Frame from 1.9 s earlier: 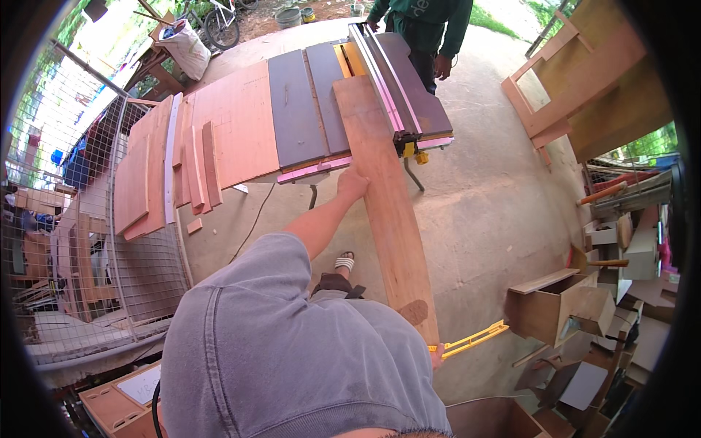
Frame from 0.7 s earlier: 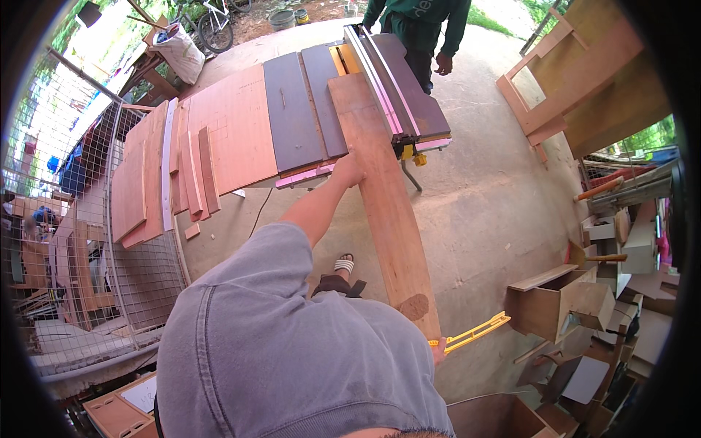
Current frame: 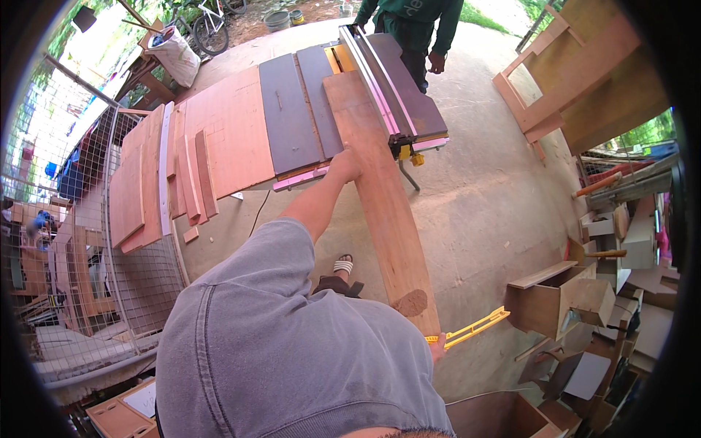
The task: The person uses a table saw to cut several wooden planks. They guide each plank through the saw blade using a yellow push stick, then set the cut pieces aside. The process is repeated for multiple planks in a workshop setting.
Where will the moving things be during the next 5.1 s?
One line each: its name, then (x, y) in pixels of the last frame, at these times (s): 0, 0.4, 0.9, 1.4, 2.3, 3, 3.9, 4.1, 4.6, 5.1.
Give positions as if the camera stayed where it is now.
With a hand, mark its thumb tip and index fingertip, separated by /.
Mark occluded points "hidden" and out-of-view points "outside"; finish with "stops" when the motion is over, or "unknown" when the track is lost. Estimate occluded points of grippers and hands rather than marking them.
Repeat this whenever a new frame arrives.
long wooden plank with dark patch: (381, 189) (380, 187) (380, 186) (380, 182) (378, 177) (376, 174) (375, 170) (375, 168) (374, 166) (373, 163)
yellow push stick: (468, 330) (467, 327) (467, 325) (466, 322) (464, 319) (462, 315) (461, 311) stops
left hand: (357, 168)/(341, 140) (355, 167)/(340, 140) (352, 164)/(338, 140) (354, 161)/(339, 134) (353, 158)/(336, 132) (351, 154)/(335, 129) (350, 148)/(336, 123) stops
right hand: (442, 334)/(440, 334) (441, 332)/(440, 333) (441, 329)/(440, 330) (441, 327)/(440, 328) (441, 322)/(440, 322) (440, 318)/(437, 321) (441, 313)/(439, 317) stops

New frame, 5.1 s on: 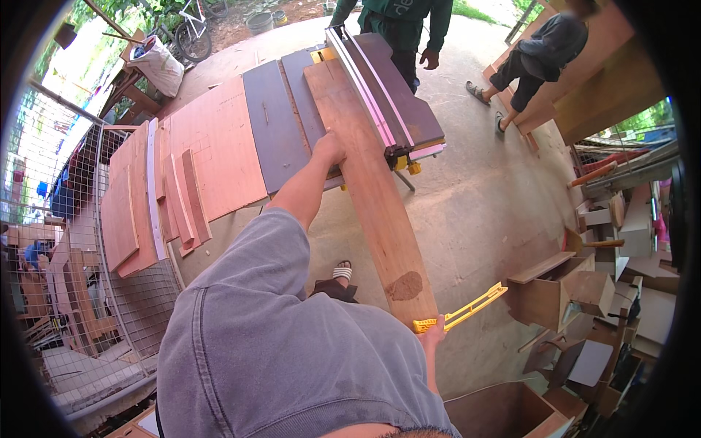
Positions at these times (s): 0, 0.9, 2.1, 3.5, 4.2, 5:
long wooden plank with dark patch: (368, 173) (366, 171) (365, 167) (362, 160) (362, 156) (360, 154)
yellow push stick: (463, 311) (462, 308) (461, 303) (460, 298) (459, 295) (458, 291)
left hand: (344, 155)/(325, 128) (338, 149)/(322, 125) (336, 146)/(320, 120) (335, 140)/(320, 116) (335, 137)/(319, 115) (334, 133)/(319, 111)
right hand: (442, 314)/(439, 317) (442, 311)/(438, 313) (439, 306)/(439, 310) (438, 301)/(438, 304) (437, 298)/(437, 301) (436, 294)/(436, 297)

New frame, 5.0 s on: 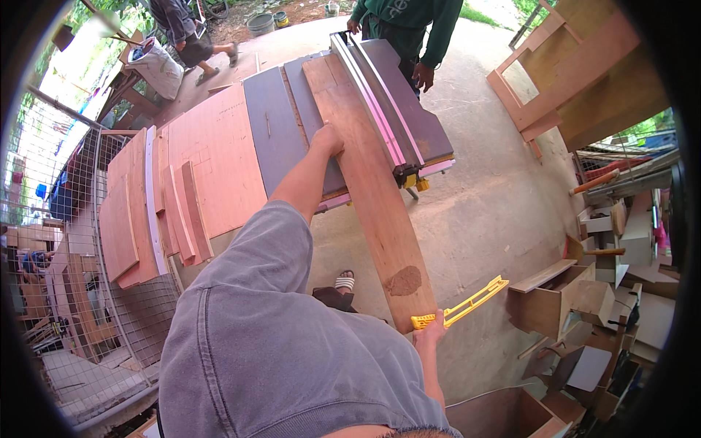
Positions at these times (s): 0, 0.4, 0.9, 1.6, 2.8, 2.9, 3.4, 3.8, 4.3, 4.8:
long wooden plank with dark patch: (366, 168) (365, 166) (365, 164) (363, 161) (361, 160) (361, 159) (360, 153) stops
yellow push stick: (462, 306) (462, 303) (461, 301) (461, 298) (459, 297) (459, 297) (458, 291) (458, 290) stops
left hand: (339, 145)/(323, 121) (338, 143)/(323, 119) (336, 143)/(325, 119) (335, 137)/(321, 117) (335, 136)/(320, 113) (334, 139)/(324, 114) (333, 131)/(318, 108) (330, 132)/(320, 108) (333, 127)/(317, 107) (330, 126)/(319, 104)
right hand: (440, 309)/(440, 311) (440, 307)/(439, 309) (440, 305)/(439, 307) (438, 302)/(439, 304) (437, 300)/(438, 301) (438, 300)/(439, 302) (436, 295)/(437, 296) (436, 293)/(437, 294) stops

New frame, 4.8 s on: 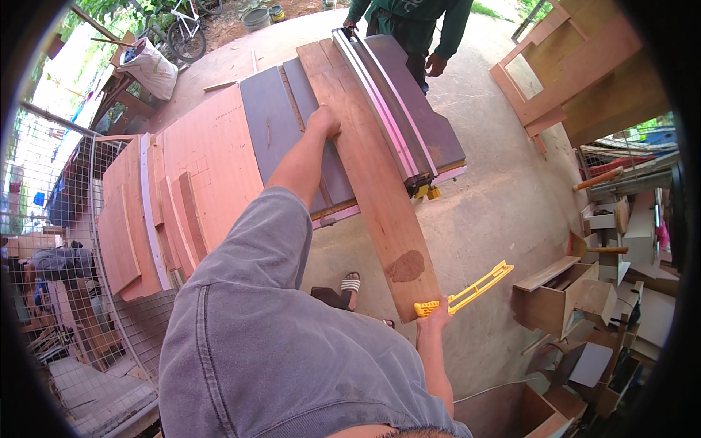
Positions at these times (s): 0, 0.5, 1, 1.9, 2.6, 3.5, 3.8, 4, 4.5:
long wooden plank with dark patch: (365, 152) (363, 151) (365, 152) (369, 151) (367, 146) (365, 143) stops
yellow push stick: (466, 291) (465, 289) (465, 288) (461, 280) (459, 276) (457, 271) stops
left hand: (334, 128)/(322, 104) (336, 125)/(320, 105) (347, 135)/(331, 125) (365, 179)/(348, 152) unknown
right hand: (444, 295)/(445, 296) (443, 294)/(445, 294) (445, 291)/(445, 293) (442, 280)/(442, 282) (440, 277)/(440, 279) (437, 272)/(438, 275) stops

